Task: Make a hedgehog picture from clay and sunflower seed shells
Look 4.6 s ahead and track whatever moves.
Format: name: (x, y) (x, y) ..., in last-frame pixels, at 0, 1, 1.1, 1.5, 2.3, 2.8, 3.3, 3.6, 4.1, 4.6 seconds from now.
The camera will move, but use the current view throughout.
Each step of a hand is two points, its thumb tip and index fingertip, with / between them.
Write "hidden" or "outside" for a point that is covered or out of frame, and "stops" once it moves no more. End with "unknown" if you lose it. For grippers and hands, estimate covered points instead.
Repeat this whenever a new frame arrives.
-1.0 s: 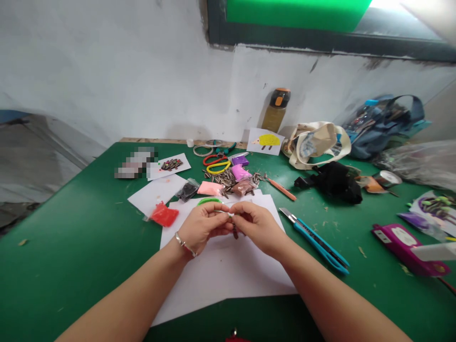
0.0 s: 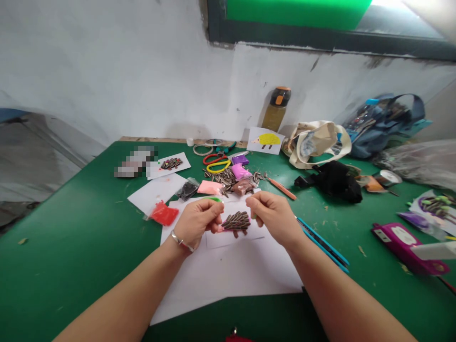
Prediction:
small bit of green clay: (247, 201) (250, 197) (249, 198) (249, 197) (246, 201) (231, 210) (236, 210) (249, 200) (255, 197) (248, 203)
left hand: (227, 204)/(221, 214) (225, 202)/(223, 208) (225, 202)/(221, 211) (227, 205)/(223, 211) (235, 217)/(234, 220) (231, 217)/(235, 226) (230, 218)/(225, 225) (223, 209)/(222, 217) (220, 207)/(223, 209) (221, 209)/(223, 215)
right hand: (247, 199)/(250, 211) (251, 197)/(250, 205) (250, 198)/(253, 207) (253, 199)/(245, 197) (245, 203)/(246, 200) (232, 210)/(230, 216) (238, 214)/(236, 210) (251, 195)/(250, 203) (255, 196)/(256, 204) (250, 206)/(247, 206)

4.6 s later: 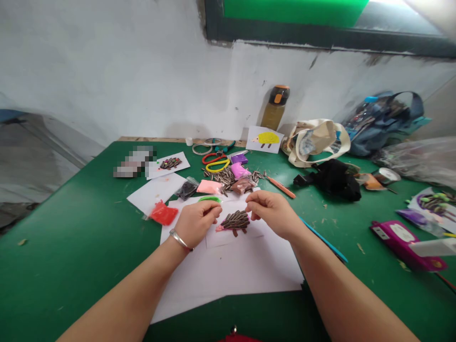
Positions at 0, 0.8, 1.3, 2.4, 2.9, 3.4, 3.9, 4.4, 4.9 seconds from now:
small bit of green clay: (247, 202) (244, 214) (244, 214) (245, 214) (246, 216) (244, 218) hidden hidden hidden
left hand: (219, 209)/(222, 214) (221, 210)/(224, 215) (222, 210)/(225, 215) (225, 215)/(227, 221) (226, 217)/(229, 223) (225, 210)/(224, 223) (234, 212)/(234, 200) (231, 208)/(232, 209) (234, 212)/(233, 223)
right hand: (249, 205)/(246, 205) (248, 217)/(247, 222) (250, 216)/(245, 221) (250, 215)/(248, 225) (253, 215)/(244, 220) (251, 208)/(242, 210) (234, 220)/(227, 223) (242, 210)/(238, 212) (239, 214)/(234, 218)

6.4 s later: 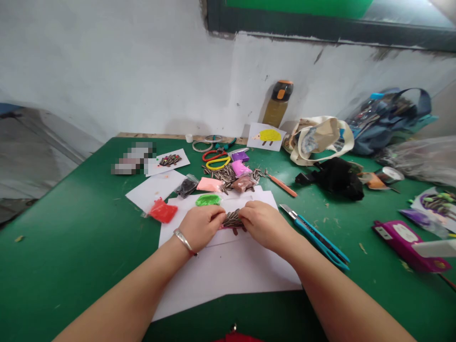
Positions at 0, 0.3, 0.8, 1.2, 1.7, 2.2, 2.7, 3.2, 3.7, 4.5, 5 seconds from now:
white card with clay and seed-shell hedgehog: (234, 221) (234, 221) (234, 221) (234, 221) (234, 221) (234, 221) (234, 221) (234, 221) (237, 223) (239, 223) (238, 238)
bag of red clay: (162, 211) (162, 211) (162, 211) (162, 211) (162, 211) (162, 211) (162, 211) (162, 211) (162, 211) (197, 210) (219, 210)
left hand: (224, 215)/(226, 222) (228, 218)/(228, 222) (230, 224)/(231, 226) (231, 223)/(233, 226) (231, 222)/(233, 227) (225, 215)/(228, 218) (208, 198)/(212, 196) (215, 207)/(217, 196) (217, 204)/(216, 196) (170, 196)/(176, 189) (219, 199)/(220, 190)
right hand: (244, 218)/(244, 226) (246, 213)/(247, 221) (239, 216)/(239, 223) (243, 215)/(242, 222) (239, 219)/(236, 225) (247, 212)/(244, 221) (250, 207)/(245, 211) (247, 208)/(244, 215) (246, 209)/(245, 218) (251, 205)/(252, 215) (233, 209)/(232, 218)

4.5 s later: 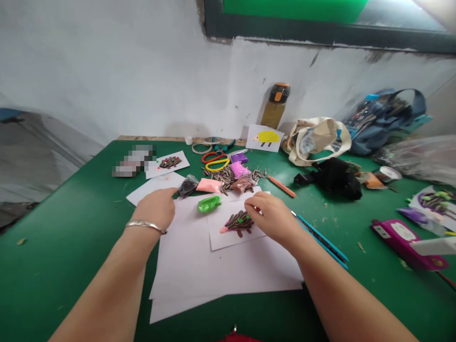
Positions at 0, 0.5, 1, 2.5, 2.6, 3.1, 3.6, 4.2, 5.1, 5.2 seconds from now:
white card with clay and seed-shell hedgehog: (238, 223) (237, 233) stops
bag of red clay: (196, 211) (219, 211) (225, 215) (229, 222) (228, 223) (228, 218) (226, 216) (229, 207) (229, 210) (231, 211)
left hand: (171, 198)/(177, 190) (218, 200)/(219, 192) (228, 210)/(230, 206) (227, 220)/(234, 216) (226, 220)/(234, 218) (230, 215)/(232, 213) (226, 212)/(230, 212) (237, 206)/(237, 204) (238, 208)/(240, 208) (236, 209)/(238, 209)
right hand: (250, 206)/(251, 216) (233, 210)/(232, 219) (240, 204)/(241, 214) (242, 223)/(245, 223) (241, 224)/(242, 222) (238, 218)/(245, 222) (239, 213)/(242, 219) (244, 205)/(251, 213) (242, 209)/(245, 212) (243, 206)/(244, 211)

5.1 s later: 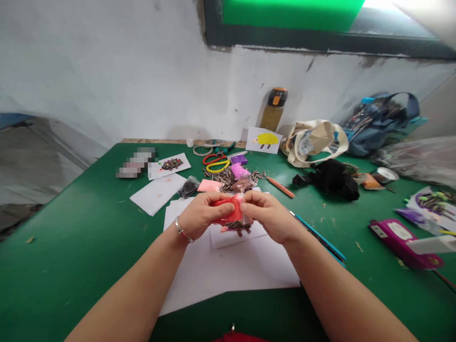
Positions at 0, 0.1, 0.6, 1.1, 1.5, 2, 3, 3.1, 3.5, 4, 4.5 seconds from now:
left hand: (238, 206)/(239, 208) (236, 207)/(238, 208) (235, 210)/(237, 211) (240, 209)/(239, 214) (238, 205)/(237, 198) (237, 207)/(240, 207) (233, 209)/(232, 218) (234, 206)/(236, 206) (242, 219)/(241, 192) (239, 217)/(240, 194) (236, 213)/(240, 198)
right hand: (241, 208)/(245, 211) (242, 205)/(244, 210) (241, 216)/(243, 215) (240, 207)/(247, 217) (237, 209)/(243, 218) (235, 214)/(239, 224) (243, 211)/(242, 219) (245, 207)/(242, 216) (248, 201)/(247, 197) (246, 208)/(237, 198) (244, 209)/(234, 197)

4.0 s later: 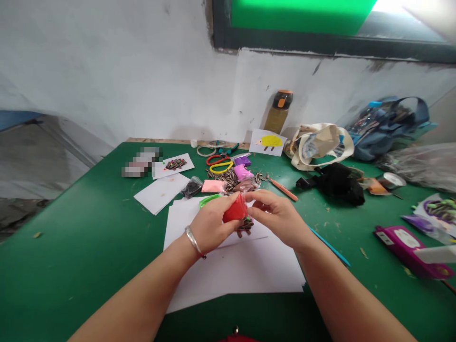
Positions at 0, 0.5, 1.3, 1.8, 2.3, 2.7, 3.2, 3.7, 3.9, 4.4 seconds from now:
bag of red clay: (235, 209) (232, 207) (232, 206) (213, 198) (199, 190) (204, 198) (207, 205) stops
left hand: (243, 218)/(244, 195) (239, 215)/(244, 199) (235, 212)/(240, 195) (217, 201)/(215, 192) (204, 192)/(200, 181) (206, 200)/(205, 196) (205, 211)/(207, 200) (219, 200)/(220, 198) (221, 199)/(223, 198) (225, 202)/(225, 205)
right hand: (250, 210)/(241, 199) (248, 211)/(238, 198) (250, 208)/(250, 207) (253, 200)/(251, 193) (255, 195)/(254, 202) (251, 201)/(249, 194) (253, 198)/(256, 204) (251, 197)/(256, 205) (249, 196)/(247, 193) (253, 199)/(251, 197)

